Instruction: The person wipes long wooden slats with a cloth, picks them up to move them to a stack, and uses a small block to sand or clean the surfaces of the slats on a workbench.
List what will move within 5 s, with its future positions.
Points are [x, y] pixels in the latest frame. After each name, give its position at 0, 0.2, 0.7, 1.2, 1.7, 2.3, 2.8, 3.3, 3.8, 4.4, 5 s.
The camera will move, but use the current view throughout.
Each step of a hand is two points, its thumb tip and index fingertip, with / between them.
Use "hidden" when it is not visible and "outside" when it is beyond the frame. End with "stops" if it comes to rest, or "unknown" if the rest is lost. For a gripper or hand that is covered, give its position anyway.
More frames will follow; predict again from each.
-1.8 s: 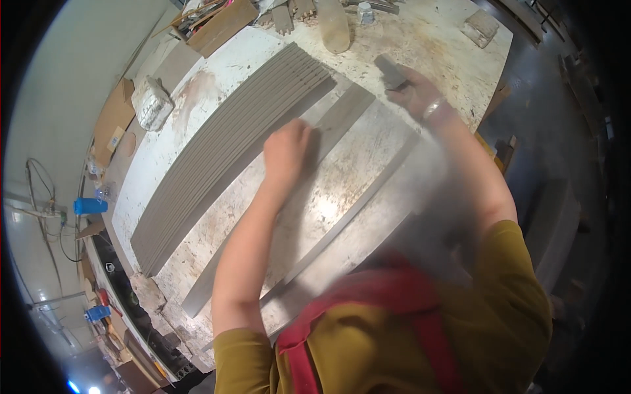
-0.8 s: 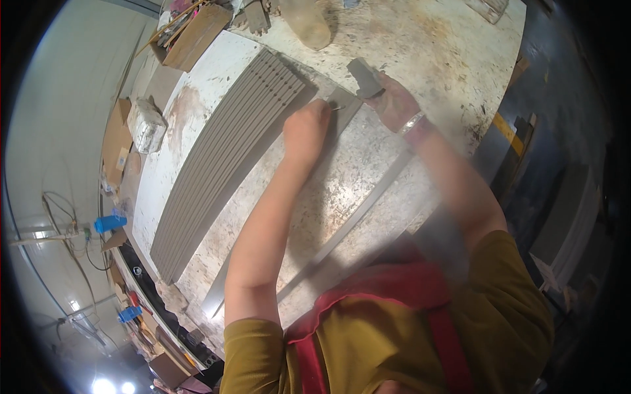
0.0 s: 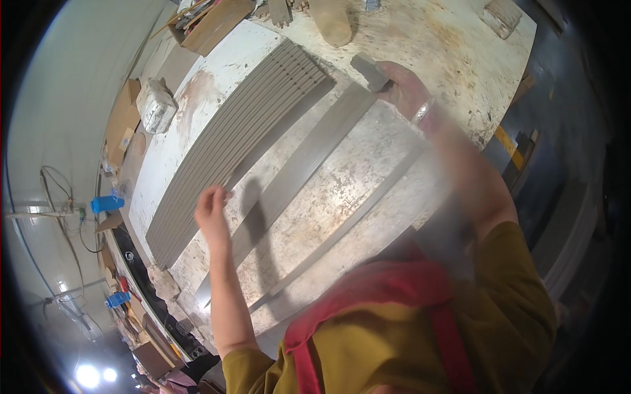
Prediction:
small grey sanding block: [369, 72] [349, 82] [391, 49] [422, 42] [272, 175] [265, 190] [294, 166] [282, 176] [271, 174] [267, 178] [265, 178]
thin touch-up stick: [228, 194] [200, 220] [179, 256] [192, 322] [186, 315] hidden hidden hidden hidden hidden hidden
stained white cloth: [163, 283] [163, 283] [163, 283] [163, 283] [163, 283] [163, 283] [165, 280] [175, 288] [207, 267] [215, 272] [220, 292]
left hand: [218, 190]/[222, 188] [197, 229]/[200, 226] [177, 265]/[179, 261] [196, 325]/[196, 323] [188, 317]/[187, 315] [195, 316]/[194, 319] [164, 281]/[159, 281] [185, 293]/[178, 290] [230, 290]/[221, 282] [234, 292]/[223, 280] [231, 309]/[229, 293]
right hand: [383, 66]/[374, 64] [358, 72]/[352, 73] [391, 72]/[389, 57] [433, 45]/[422, 45] [273, 169]/[270, 160] [261, 185]/[264, 175] [294, 158]/[295, 155] [279, 169]/[281, 169] [272, 165]/[273, 164] [267, 169]/[270, 168] [263, 167]/[264, 168]

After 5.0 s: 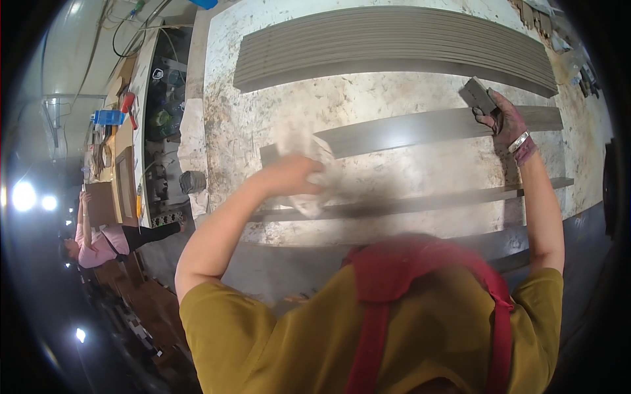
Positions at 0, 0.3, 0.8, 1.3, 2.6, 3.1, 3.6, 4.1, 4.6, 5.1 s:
small grey sanding block: [477, 97] [479, 96] [480, 96] [485, 91] [568, 155] [345, 109] [250, 131] [505, 85] [531, 127] [535, 143]
stained white cloth: [304, 163] [321, 141] [228, 102] [223, 110] stops
long grey wooden slat: [410, 129] [410, 129] [410, 129] [414, 123] [424, 142] [411, 133] [403, 130] [414, 136] [417, 170] [424, 170]
left hand: [322, 193]/[323, 170] [336, 158]/[329, 139] [232, 103]/[220, 91] [417, 144]/[413, 115] [409, 172]/[431, 144] [402, 163]/[409, 134] [427, 143]/[415, 122] [408, 165]/[404, 140] [397, 192]/[395, 181] [401, 213]/[403, 190]
right hand: [492, 90]/[482, 89] [492, 92]/[482, 90] [496, 93]/[486, 89] [495, 91]/[485, 89] [569, 160]/[567, 154] [356, 105]/[343, 91] [252, 132]/[250, 129] [515, 93]/[511, 77] [527, 138]/[537, 123] [534, 151]/[538, 137]

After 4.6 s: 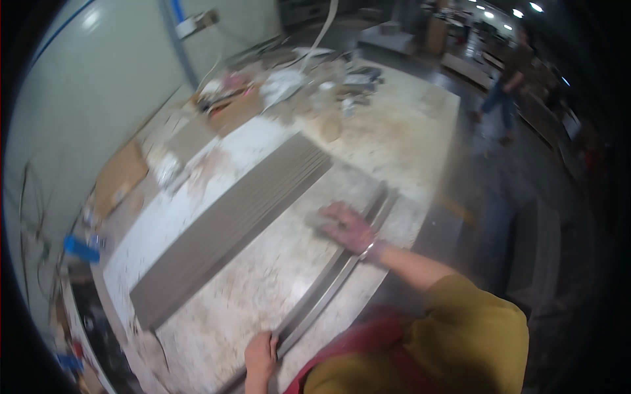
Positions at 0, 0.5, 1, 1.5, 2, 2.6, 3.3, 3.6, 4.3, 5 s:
small grey sanding block: [320, 221] [334, 225] [361, 186] [368, 161] [369, 166] [374, 173] [215, 261] [178, 348] [163, 310] [171, 341]
long grey wooden slat: hidden [254, 241] [250, 234] [262, 245] [286, 239] [283, 232] [249, 290] [244, 304] [234, 305] [222, 317]
left hand: [277, 341]/[271, 335] [292, 349]/[281, 336] [260, 267]/[234, 244] [264, 268]/[247, 248] [274, 272]/[258, 251] [274, 263]/[258, 244] [265, 298]/[247, 280] [268, 287]/[253, 273] [249, 281]/[245, 278] [239, 284]/[227, 270]
right hand: [324, 231]/[322, 212] [336, 232]/[334, 217] [369, 190]/[365, 182] [372, 160]/[370, 157] [371, 164]/[370, 162] [375, 171]/[370, 168] [218, 263]/[212, 255] [182, 346]/[175, 344] [166, 308]/[158, 306] [173, 335]/[168, 335]

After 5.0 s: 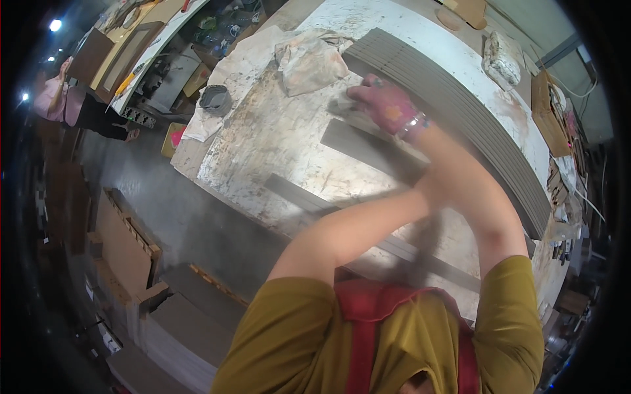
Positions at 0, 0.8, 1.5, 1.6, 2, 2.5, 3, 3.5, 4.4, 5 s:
small grey sanding block: [348, 101] [527, 266] [530, 278] [531, 282] [527, 282] [523, 277] [525, 284] [533, 264] [537, 243] [324, 115]
long grey wooden slat: [424, 175] [411, 188] [417, 182] [420, 182] [415, 222] [415, 233] [393, 235] stops
long grey wooden slat: hidden hidden hidden hidden [498, 183] [498, 183] [487, 174] [468, 187] [464, 194] [416, 189]
left hand: [463, 189]/[468, 169] [450, 224]/[467, 199] [444, 219]/[463, 196] [447, 222]/[461, 201] [448, 251]/[444, 244] [429, 275]/[451, 249] [457, 188]/[478, 155] [448, 189]/[461, 165] [448, 202]/[462, 179] [442, 203]/[449, 177]
right hand: [362, 106]/[354, 97] [532, 266]/[531, 264] [530, 281]/[533, 276] [531, 287]/[534, 282] [520, 288]/[528, 287] [519, 282]/[526, 280] [520, 289]/[526, 287] [534, 268]/[537, 266] [537, 249]/[539, 243] [332, 122]/[324, 114]

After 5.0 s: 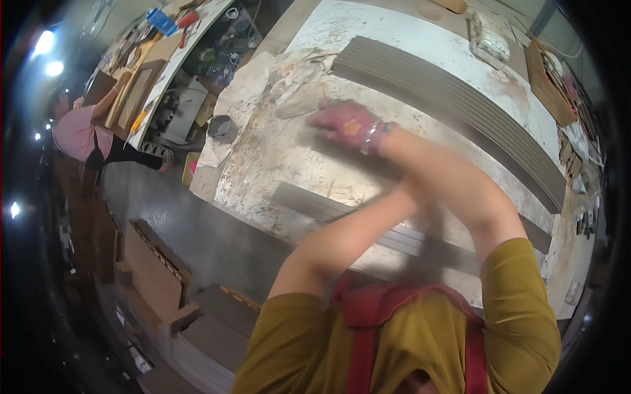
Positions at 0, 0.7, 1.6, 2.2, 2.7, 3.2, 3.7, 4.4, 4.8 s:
small grey sanding block: [315, 128] [450, 135] [548, 228] [474, 155] [323, 107] [500, 175] [529, 243] [531, 243] [558, 249]
long grey wooden slat: [419, 184] [444, 179] [480, 192] [449, 189] [422, 183] [468, 206] [476, 247] stops
long grey wooden slat: hidden hidden hidden hidden hidden hidden [518, 169] [514, 182] [513, 197]
left hand: [447, 194]/[450, 167] [438, 180]/[435, 176] [432, 190]/[448, 163] [443, 207]/[454, 183] [466, 200]/[468, 180] [445, 208]/[453, 190] [438, 234]/[436, 228] [463, 175]/[479, 153] [465, 188]/[480, 167]
right hand: [323, 134]/[315, 127] [457, 147]/[453, 128] [547, 235]/[548, 231] [479, 163]/[476, 145] [326, 117]/[325, 113] [498, 185]/[503, 168] [524, 249]/[534, 241] [526, 250]/[534, 243] [560, 249]/[561, 245]

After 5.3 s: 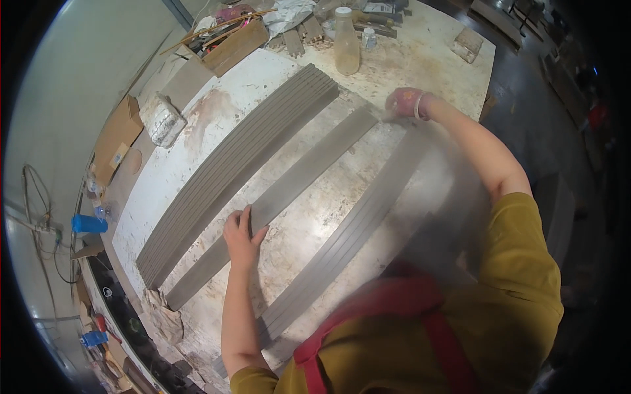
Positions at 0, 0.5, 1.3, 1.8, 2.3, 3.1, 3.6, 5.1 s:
small grey sanding block: [383, 114] [381, 97] [366, 94] [363, 99] [362, 97] [369, 92] [281, 160] [191, 235]
long grey wooden slat: [266, 207] [271, 211] [269, 193] [267, 194] [267, 192] [281, 181] [276, 204] [235, 272]
left hand: [266, 229]/[249, 208] [278, 225]/[260, 204] [274, 217]/[255, 197] [274, 215]/[255, 196] [273, 215]/[255, 196] [274, 215]/[255, 196] [285, 222]/[265, 199] [257, 252]/[253, 241]
right hand: [395, 121]/[391, 116] [383, 100]/[378, 88] [376, 99]/[363, 88] [376, 106]/[360, 95] [373, 104]/[362, 96] [367, 108]/[360, 90] [293, 181]/[280, 164] [194, 239]/[187, 228]

